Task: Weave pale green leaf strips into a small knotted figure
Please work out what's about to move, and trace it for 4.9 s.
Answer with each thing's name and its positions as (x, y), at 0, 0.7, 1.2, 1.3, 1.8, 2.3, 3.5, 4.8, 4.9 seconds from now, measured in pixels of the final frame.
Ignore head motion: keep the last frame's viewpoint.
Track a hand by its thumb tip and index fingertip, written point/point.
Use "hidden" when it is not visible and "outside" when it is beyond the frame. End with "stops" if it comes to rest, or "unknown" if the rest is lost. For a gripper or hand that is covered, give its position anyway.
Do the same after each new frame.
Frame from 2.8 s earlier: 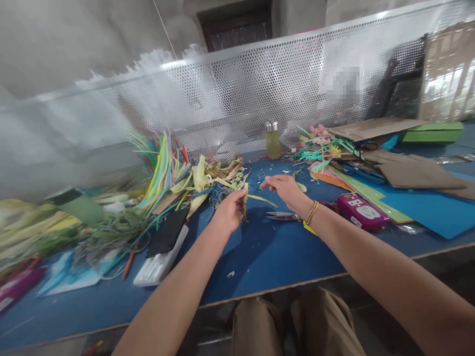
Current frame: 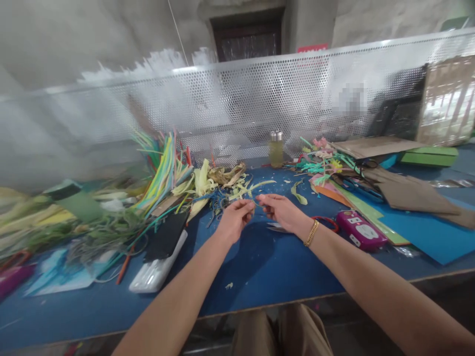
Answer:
small knotted leaf-strip figure: (251, 195) (258, 199) (258, 201) (258, 200) (256, 200) (253, 202) (247, 199) (248, 222) (248, 222)
wide pale green husk leaf: (298, 194) (298, 194) (298, 194) (298, 194) (298, 194) (298, 194) (298, 194) (249, 195) (244, 198)
left hand: (258, 205)/(251, 206) (265, 217)/(259, 212) (262, 211)/(256, 211) (261, 210)/(256, 211) (261, 212)/(256, 211) (259, 210)/(255, 213) (254, 201)/(252, 205) (249, 201)/(245, 196) (244, 197)/(242, 200)
right hand: (260, 197)/(260, 201) (257, 203)/(261, 209) (259, 207)/(261, 206) (260, 207)/(262, 205) (258, 207)/(262, 207) (257, 210)/(260, 210) (258, 208)/(265, 213) (258, 209)/(257, 196) (255, 215)/(253, 201)

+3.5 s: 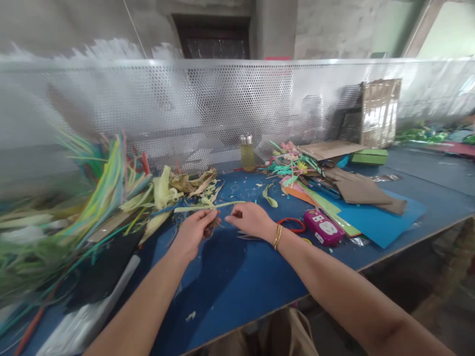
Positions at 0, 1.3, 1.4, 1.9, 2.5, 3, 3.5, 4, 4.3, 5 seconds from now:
small knotted leaf-strip figure: (213, 210) (212, 237) stops
wide pale green husk leaf: (269, 197) (215, 204) (209, 209) (196, 219) (230, 200) (243, 205) (241, 204) (248, 190) (273, 182) (221, 200)
left hand: (221, 211)/(219, 216) (215, 212)/(211, 207) (209, 208)/(207, 211) (179, 199)/(180, 211) (220, 210)/(221, 213) (225, 215)/(225, 216) (225, 216)/(223, 221) (187, 203)/(190, 205) (168, 179)/(165, 181) (221, 199)/(217, 204)
right hand: (226, 219)/(234, 223) (225, 220)/(223, 205) (222, 227)/(219, 212) (220, 235)/(219, 235) (231, 216)/(234, 219) (227, 216)/(233, 221) (228, 216)/(238, 224) (250, 192)/(255, 195) (261, 179)/(266, 187) (228, 214)/(232, 207)

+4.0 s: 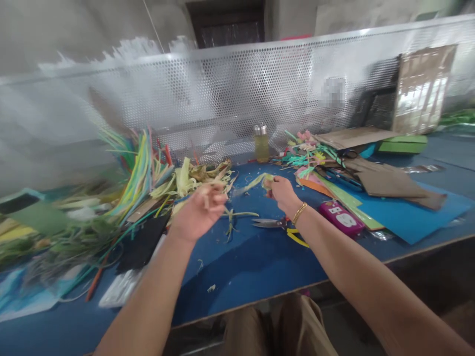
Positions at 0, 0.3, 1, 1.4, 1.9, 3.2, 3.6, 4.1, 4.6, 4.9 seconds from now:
wide pale green husk leaf: (261, 180) (289, 172) (236, 190) (228, 198) (206, 195) (224, 197) (237, 203) (238, 205) (228, 203) (224, 200)
scissors with red and yellow handles: (283, 224) (283, 224) (283, 224) (283, 224) (283, 224) (271, 219) (265, 223) (268, 225) (293, 208) (295, 210)
left hand: (205, 189)/(207, 191) (188, 167)/(185, 169) (235, 188)/(232, 192) (234, 198)/(230, 200) (218, 192)/(218, 201) (228, 200)/(223, 207) (239, 206)/(230, 212) (243, 208)/(233, 213) (239, 208)/(233, 203) (240, 218)/(239, 211)
right hand: (264, 182)/(268, 185) (275, 169)/(279, 177) (242, 201)/(246, 196) (237, 212)/(234, 211) (268, 199)/(267, 198) (270, 242)/(273, 218) (260, 239)/(267, 221) (263, 239)/(270, 224) (295, 214)/(304, 209) (279, 210)/(277, 205)

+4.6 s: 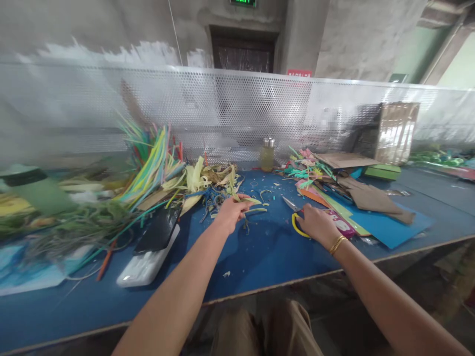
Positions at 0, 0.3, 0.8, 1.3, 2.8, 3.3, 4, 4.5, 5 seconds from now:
wide pale green husk leaf: (246, 199) (244, 195) (239, 194) (247, 195) (260, 197) (258, 198) stops
right hand: (299, 216)/(306, 213) (288, 211)/(286, 206) (252, 212)/(248, 213) (250, 209)/(249, 213) (252, 205)/(257, 206) stops

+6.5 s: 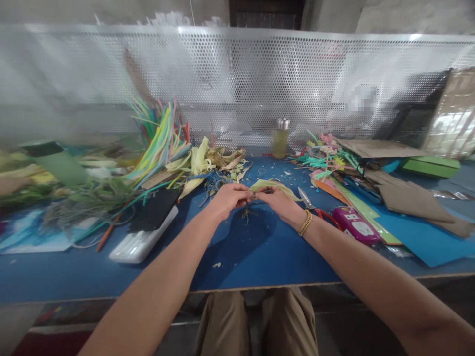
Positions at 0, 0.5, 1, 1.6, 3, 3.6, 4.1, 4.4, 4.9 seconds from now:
wide pale green husk leaf: (266, 184) (268, 187) (262, 187) (263, 195) (267, 188) (268, 191) (263, 199) stops
left hand: (258, 195)/(251, 196) (255, 195)/(254, 195) (253, 195)/(247, 192) (253, 194)/(248, 194) (255, 195)/(252, 194) (257, 188)/(253, 187) (255, 188)/(251, 188) (253, 190)/(250, 189) (258, 192)/(254, 191)

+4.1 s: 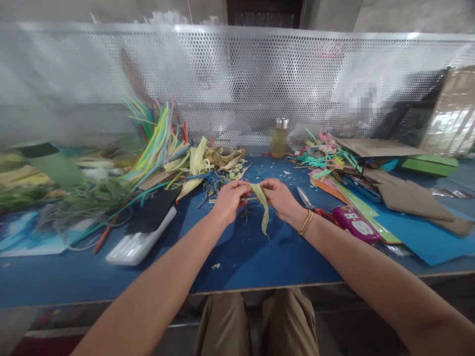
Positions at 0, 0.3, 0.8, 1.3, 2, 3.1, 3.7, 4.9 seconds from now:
wide pale green husk leaf: (262, 199) (264, 199) (264, 201) (265, 195) (266, 186) (266, 195) stops
scissors with red and yellow handles: (311, 207) (311, 207) (311, 207) (311, 207) (311, 207) (310, 207) (296, 224) (285, 220)
right hand: (254, 189)/(260, 189) (253, 191)/(258, 191) (254, 192)/(259, 192) (257, 187)/(261, 186) (263, 177)/(265, 181) (322, 227)/(318, 212) (292, 238)/(290, 216) (278, 232)/(277, 217)

